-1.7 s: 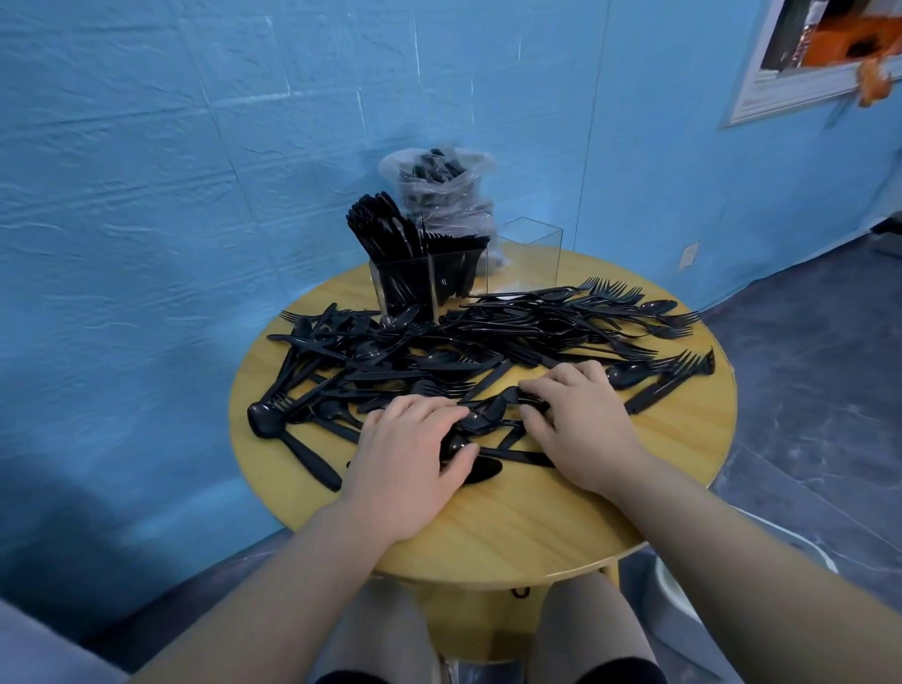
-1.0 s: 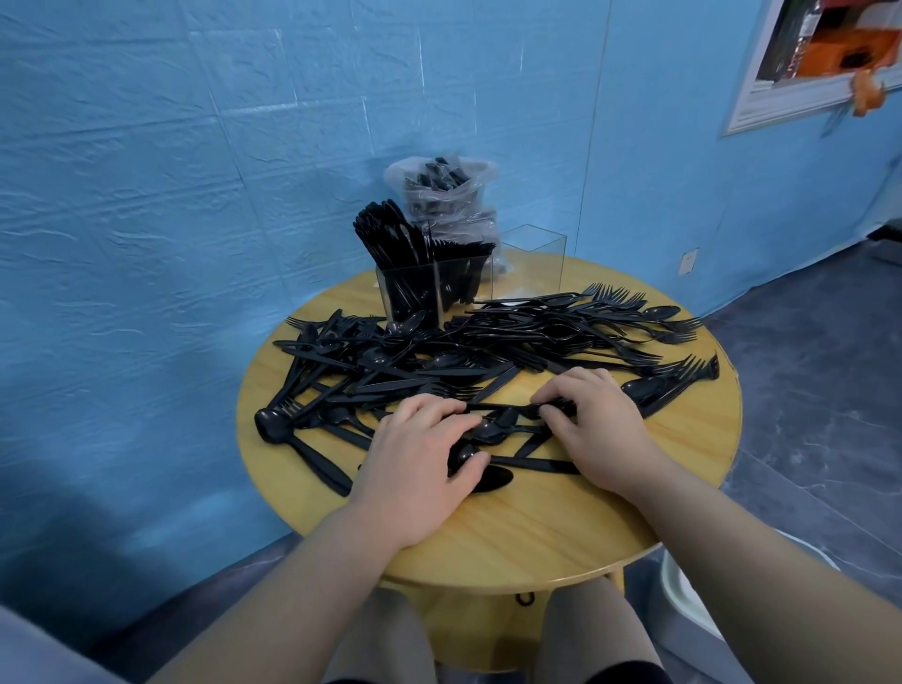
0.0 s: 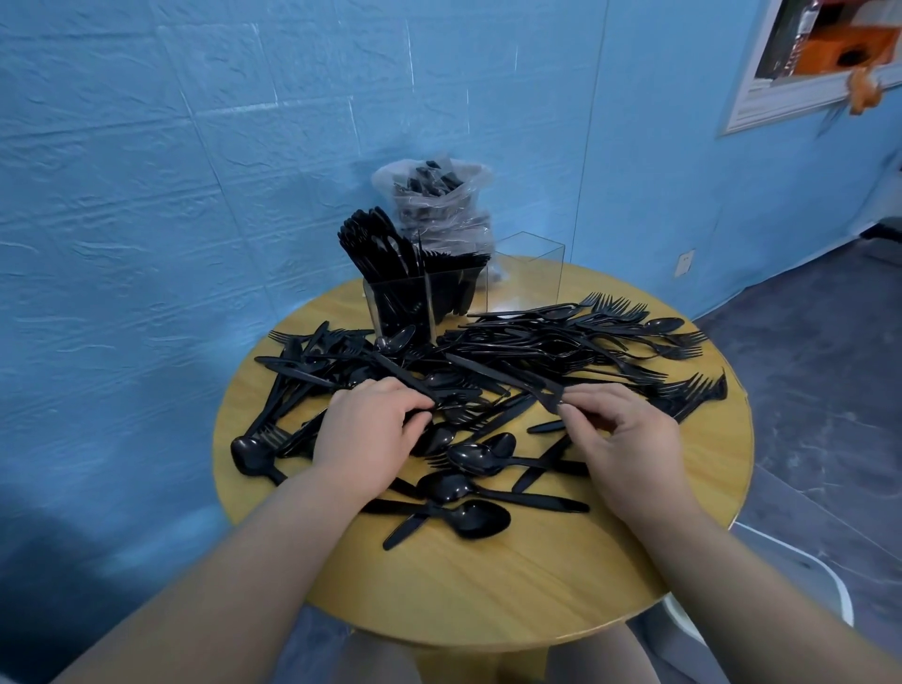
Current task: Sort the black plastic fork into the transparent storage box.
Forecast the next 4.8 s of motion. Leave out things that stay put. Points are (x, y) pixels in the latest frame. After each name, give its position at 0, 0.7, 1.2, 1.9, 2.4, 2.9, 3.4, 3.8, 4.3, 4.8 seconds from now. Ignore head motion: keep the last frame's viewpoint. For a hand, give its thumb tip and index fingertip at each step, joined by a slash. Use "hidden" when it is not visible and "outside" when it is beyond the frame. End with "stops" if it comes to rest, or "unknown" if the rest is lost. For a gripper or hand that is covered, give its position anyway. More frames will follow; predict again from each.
black plastic fork: (510, 381) (506, 351) (458, 336) (447, 374) (464, 341) (503, 188) (455, 264) hidden hidden hidden
black plastic fork: (440, 410) (411, 334) (441, 351) (447, 343) (460, 341) (503, 188) (455, 264) hidden hidden hidden
left hand: (428, 403)/(436, 388) (390, 346)/(401, 329) (409, 372)/(425, 352) (421, 341)/(438, 334) (445, 349)/(461, 334) (425, 271)/(425, 224) (439, 307)/(444, 253) (525, 373)/(536, 344) (589, 424)/(577, 392) (537, 378)/(535, 359)
right hand: (563, 409)/(557, 396) (571, 340)/(566, 337) (514, 328)/(512, 340) (480, 330)/(489, 323) (495, 321)/(489, 304) (552, 163)/(541, 143) (469, 245)/(448, 237) (653, 362)/(618, 328) (744, 389)/(731, 349) (663, 390)/(674, 358)

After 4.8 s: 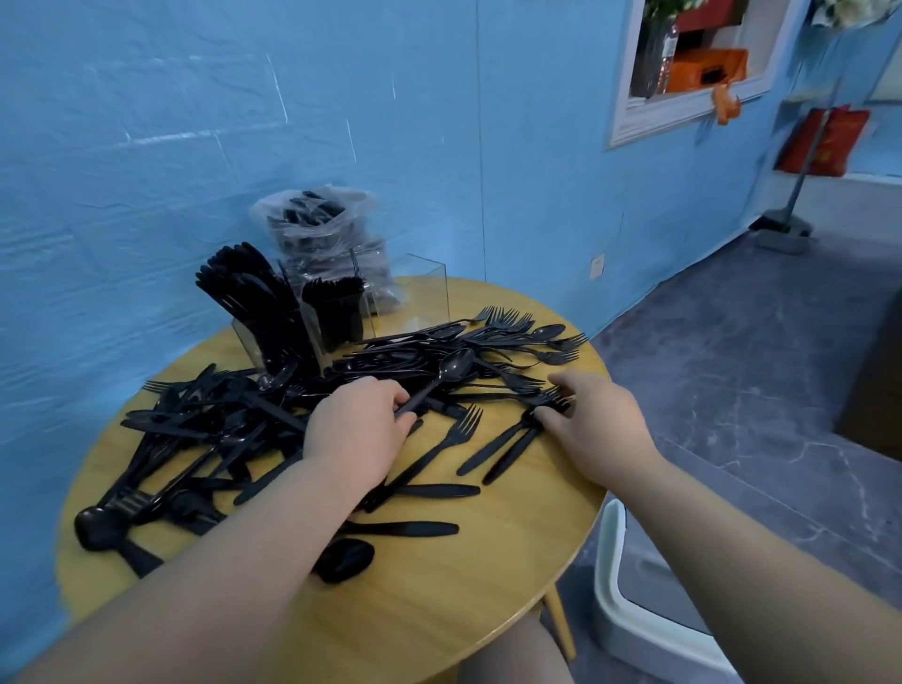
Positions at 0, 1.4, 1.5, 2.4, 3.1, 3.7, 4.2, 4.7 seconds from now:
black plastic fork: (427, 456) (456, 428) (452, 415) (407, 321) (422, 367) (451, 385) (442, 378) (430, 368)
black plastic fork: (500, 440) (534, 404) (535, 394) (430, 394) (399, 386) (415, 406) (427, 385) (399, 381)
black plastic fork: (517, 448) (574, 483) (584, 483) (571, 516) (468, 498) (413, 410) (426, 386) (397, 382)
black plastic fork: hidden (501, 429) (501, 429) (501, 429) (501, 429) (501, 429) (494, 422) (454, 376)
left hand: (414, 401)/(415, 381) (455, 431)/(462, 406) (450, 418)/(459, 400) (382, 330)/(403, 324) (414, 373)/(408, 405) (428, 376)/(433, 416) (421, 385)/(422, 403) (397, 375)/(406, 403)
right hand: (536, 398)/(547, 365) (578, 401)/(578, 395) (587, 393)/(585, 384) (524, 364)/(520, 345) (497, 342)/(507, 336) (498, 351)/(501, 362) (540, 409)/(548, 393) (473, 358)/(484, 356)

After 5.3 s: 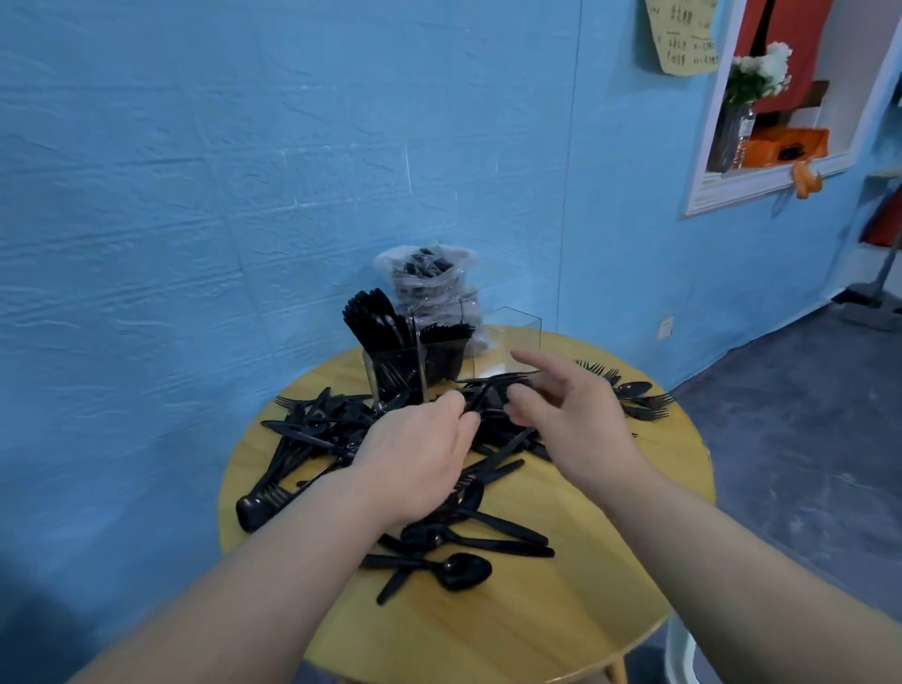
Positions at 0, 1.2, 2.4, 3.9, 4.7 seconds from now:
black plastic fork: (479, 395) (457, 331) stops
black plastic fork: (479, 395) (457, 330) hidden hidden hidden
black plastic fork: (479, 395) (457, 330) hidden hidden hidden
black plastic fork: (482, 395) (455, 328) hidden hidden hidden
left hand: (476, 406)/(457, 433) (431, 346)/(432, 328) (462, 385)/(456, 351) (568, 408)/(550, 391) (518, 387)/(541, 376)
right hand: (512, 387)/(497, 358) (458, 301)/(471, 309) (514, 339)/(496, 310) (585, 409)/(582, 390) (574, 386)/(548, 364)

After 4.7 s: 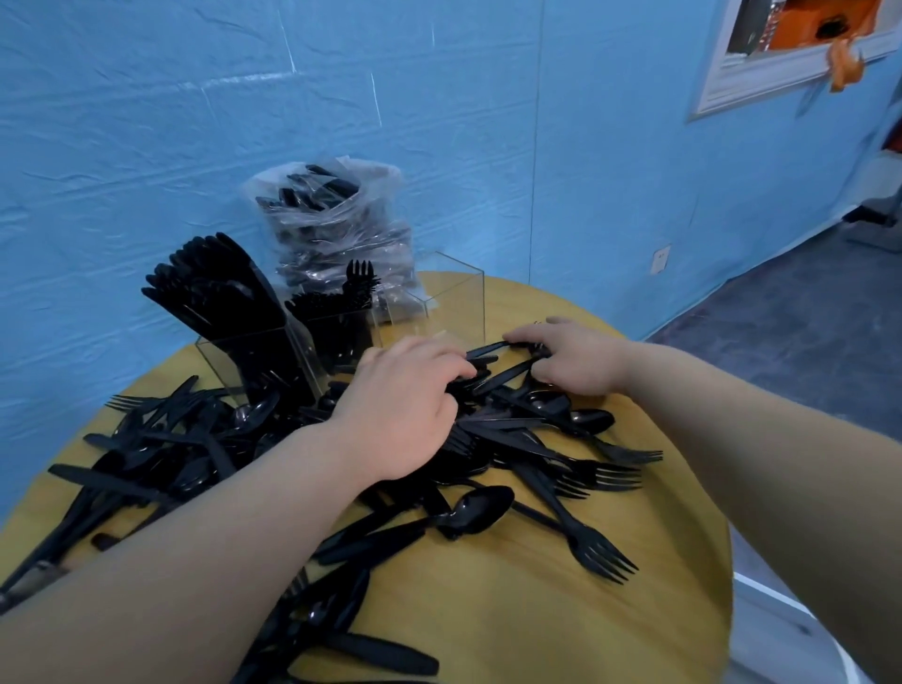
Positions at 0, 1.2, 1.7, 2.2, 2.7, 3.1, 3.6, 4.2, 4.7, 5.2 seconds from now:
black plastic fork: hidden (527, 382) (505, 348) (434, 303) (331, 280) (227, 343) (230, 364) (331, 442) (518, 448) (519, 430)
black plastic fork: hidden (560, 402) (531, 382) (481, 372) (361, 362) (242, 387) (227, 408) (336, 445) (518, 448) (519, 430)
black plastic fork: (609, 450) (609, 450) (609, 450) (609, 450) (609, 450) (609, 450) (609, 450) (609, 450) (624, 487) (589, 479)
left hand: (443, 381)/(482, 359) (525, 392)/(529, 382) (486, 349)/(505, 337) (410, 316)/(421, 302) (285, 312)/(317, 324) (176, 392)/(209, 401) (187, 418)/(226, 438) (321, 470)/(319, 492) (487, 470)/(484, 480) (489, 456)/(481, 473)
right hand: (534, 366)/(501, 333) (576, 399)/(569, 355) (561, 362)/(555, 363) (547, 316)/(536, 318) (436, 292)/(415, 294) (268, 361)/(292, 331) (268, 372)/(251, 382) (367, 411)/(371, 432) (691, 508)/(708, 511) (645, 529)/(668, 522)

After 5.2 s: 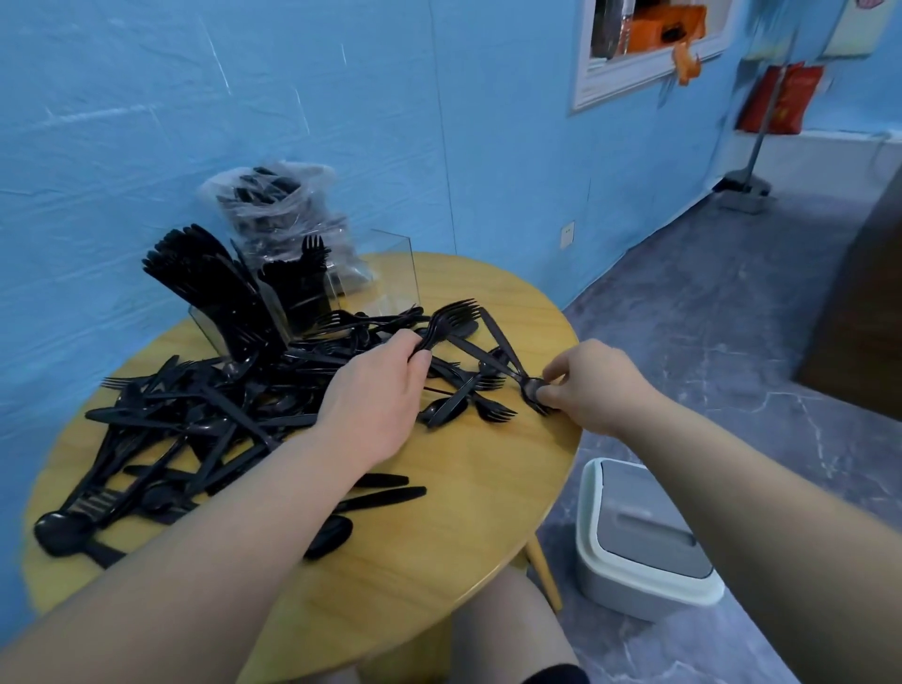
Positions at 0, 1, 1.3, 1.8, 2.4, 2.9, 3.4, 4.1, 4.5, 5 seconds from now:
black plastic fork: (441, 326) (460, 360) (468, 366) (384, 291) (330, 326) (249, 177) (272, 261) hidden hidden hidden
black plastic fork: (441, 326) (460, 360) (468, 366) (384, 291) (330, 326) (249, 177) (272, 261) hidden hidden hidden
black plastic fork: (496, 362) (501, 401) (494, 398) (452, 348) (330, 325) (234, 173) (267, 259) hidden hidden hidden
left hand: (424, 343)/(421, 360) (450, 373)/(448, 354) (453, 382)/(449, 361) (360, 306)/(371, 338) (328, 344)/(318, 376) (232, 268)/(203, 212) (264, 284)/(240, 216) (287, 287)/(274, 235) (289, 318)/(283, 278) (335, 375)/(333, 343)
right hand: (534, 386)/(552, 385) (532, 391)/(524, 391) (534, 391)/(518, 387) (507, 313)/(486, 312) (340, 310)/(330, 274) (276, 131)/(258, 118) (254, 273)/(255, 235) (349, 262)/(335, 219) (357, 265)/(336, 257) (442, 309)/(427, 298)

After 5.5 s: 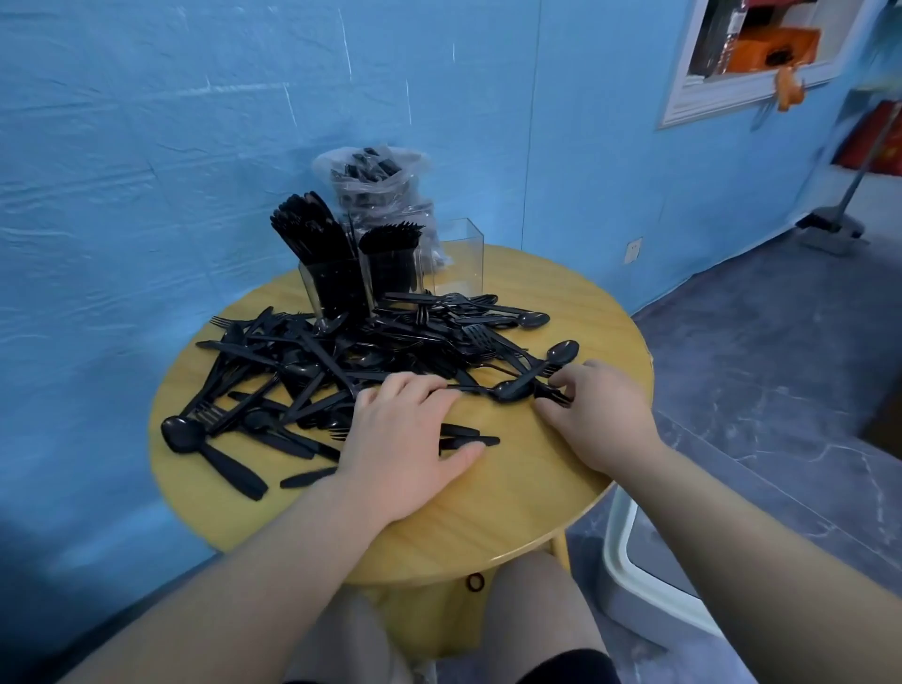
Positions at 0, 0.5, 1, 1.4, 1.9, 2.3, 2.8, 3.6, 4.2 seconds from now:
black plastic fork: hidden hidden (488, 339) (502, 339) (508, 275) (475, 268) (471, 318) (449, 307) (398, 315)
black plastic fork: (536, 386) (538, 363) (539, 368) (538, 366) (532, 354) (525, 332) (481, 317) (454, 306) (398, 312)
left hand: (488, 432)/(466, 378) (489, 322)/(496, 316) (478, 326)/(489, 318) (497, 332)/(510, 324) (501, 269)/(515, 257) (459, 272)/(462, 270) (463, 323)/(458, 328) (427, 299)/(434, 300) (385, 316)/(376, 325)
right hand: (534, 387)/(546, 374) (556, 365)/(557, 341) (548, 379)/(551, 361) (552, 375)/(551, 355) (562, 356)/(572, 355) (570, 325)/(562, 315) (552, 340)/(566, 349) (482, 306)/(488, 314) (450, 334)/(465, 322)

